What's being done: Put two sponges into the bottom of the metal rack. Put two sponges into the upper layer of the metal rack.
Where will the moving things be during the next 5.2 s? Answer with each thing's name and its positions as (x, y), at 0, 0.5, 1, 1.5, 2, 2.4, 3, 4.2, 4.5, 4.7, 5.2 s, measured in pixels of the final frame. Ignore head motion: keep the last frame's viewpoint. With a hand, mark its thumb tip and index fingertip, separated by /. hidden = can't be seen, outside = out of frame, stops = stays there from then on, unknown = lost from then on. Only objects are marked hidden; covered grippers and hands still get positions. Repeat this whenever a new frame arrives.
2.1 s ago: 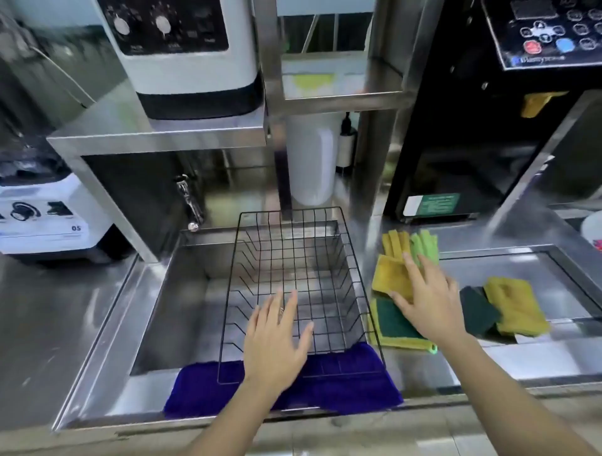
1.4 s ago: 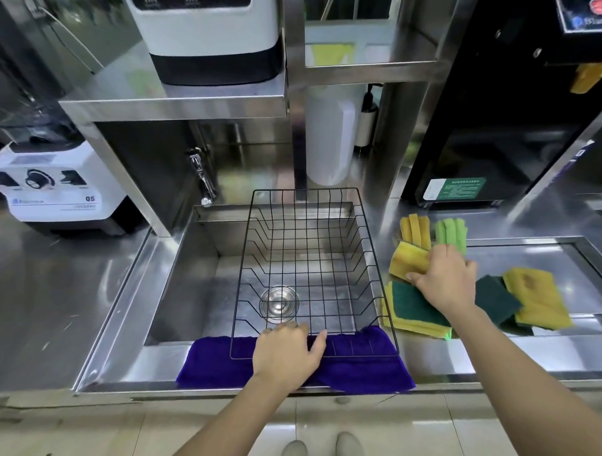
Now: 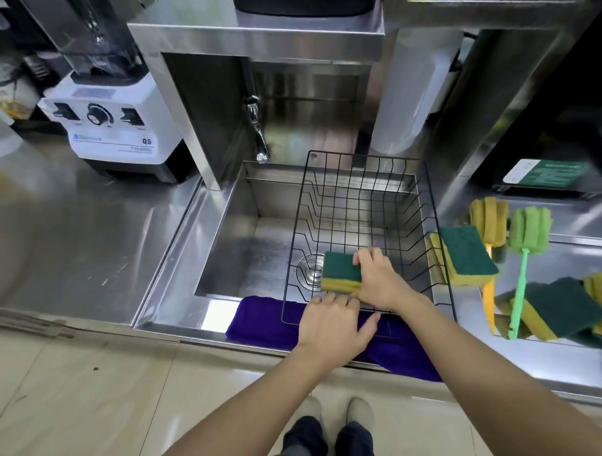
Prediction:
green and yellow sponge: (342, 272) (332, 285) stops
green and yellow sponge: (464, 254) (464, 254) (464, 254) (460, 252) (408, 217) (399, 273) (393, 292) stops
dark green and yellow sponge: (559, 308) (559, 308) (559, 308) (559, 308) (559, 308) (559, 308) (559, 308) (559, 308) (559, 308) (559, 308) (570, 290)
left hand: (374, 311)/(348, 317) (371, 309)/(350, 314) (430, 328)/(397, 319) (449, 335)/(419, 309) (415, 323)/(383, 321) (414, 320)/(383, 318) (409, 318)/(380, 321) (483, 348)/(438, 340) (477, 339)/(444, 326) (469, 341)/(441, 327) (452, 345)/(422, 323)
right hand: (350, 294)/(354, 266) (346, 295)/(331, 271) (414, 228)/(413, 216) (443, 251)/(469, 254) (406, 229)/(419, 204) (403, 280)/(399, 260) (392, 291)/(398, 274) (531, 255)/(543, 244) (551, 292)/outside (542, 292)/(595, 309) (542, 279)/(595, 298)

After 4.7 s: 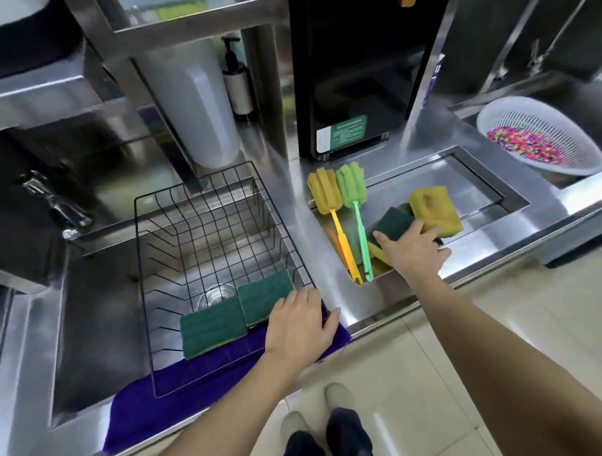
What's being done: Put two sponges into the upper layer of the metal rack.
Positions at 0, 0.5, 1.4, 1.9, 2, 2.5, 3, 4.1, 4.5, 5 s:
dark green and yellow sponge: (391, 229) (394, 220) (195, 274) (203, 282) (205, 288) stops
stained green and yellow sponge: (435, 211) (435, 211) (435, 211) (435, 211) (435, 211) (435, 211) (435, 211) (388, 146) (260, 182) (256, 248)
left hand: (337, 306)/(315, 306) (324, 319)/(300, 312) (289, 334)/(257, 315) (294, 335)/(261, 318) (292, 334)/(260, 316) (296, 332)/(269, 301) (337, 309)/(312, 296) (335, 310)/(312, 303) (294, 336)/(272, 329) (294, 330)/(272, 313)
right hand: (378, 232)/(416, 225) (373, 221)/(412, 216) (212, 292)/(188, 250) (214, 300)/(197, 262) (218, 303)/(194, 268) (204, 292)/(195, 260) (317, 206)/(318, 188) (385, 157)/(404, 147) (267, 190)/(266, 172) (253, 238)/(247, 234)

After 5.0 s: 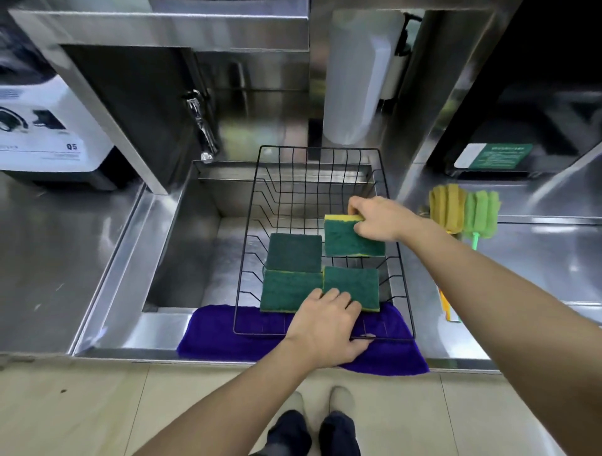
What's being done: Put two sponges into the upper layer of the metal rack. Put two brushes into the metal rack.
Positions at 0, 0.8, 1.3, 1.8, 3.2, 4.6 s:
stained green and yellow sponge: (353, 236) (347, 249) stops
yellow sponge brush: (447, 228) (447, 228) (447, 228) (447, 228) (390, 133) (291, 214)
left hand: (371, 333)/(350, 306) (371, 331)/(354, 304) (377, 339)/(358, 307) (409, 341)/(386, 303) (341, 296)/(318, 278) (333, 290)/(309, 282)
right hand: (360, 227)/(354, 220) (353, 262)/(345, 239) (363, 252)/(344, 240) (438, 209)/(444, 197) (363, 165)/(365, 167) (280, 227)/(289, 200)

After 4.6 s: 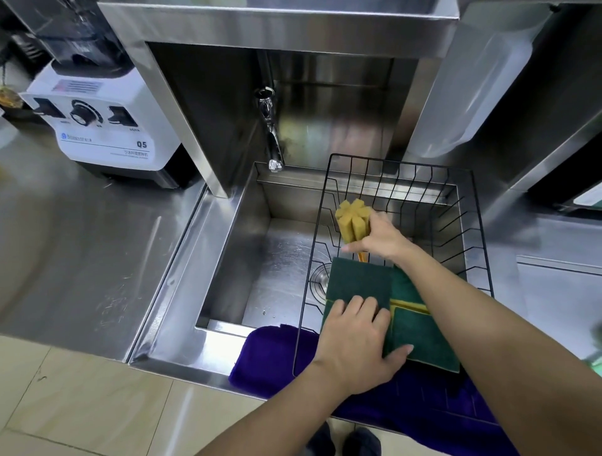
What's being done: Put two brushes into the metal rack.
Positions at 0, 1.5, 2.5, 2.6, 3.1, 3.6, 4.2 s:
green sponge brush: (595, 364) (595, 364) outside outside (565, 179) (431, 219) (403, 244)
left hand: (408, 342)/(376, 324) (495, 394)/(462, 359) (506, 399)/(463, 364) (503, 394)/(461, 361) (434, 350)/(398, 331) (427, 346)/(393, 328) (429, 348)/(395, 331)
right hand: (342, 249)/(353, 216) (516, 225)/(517, 222) outside outside (560, 161)/(600, 164) (420, 215)/(450, 206) (390, 254)/(410, 234)

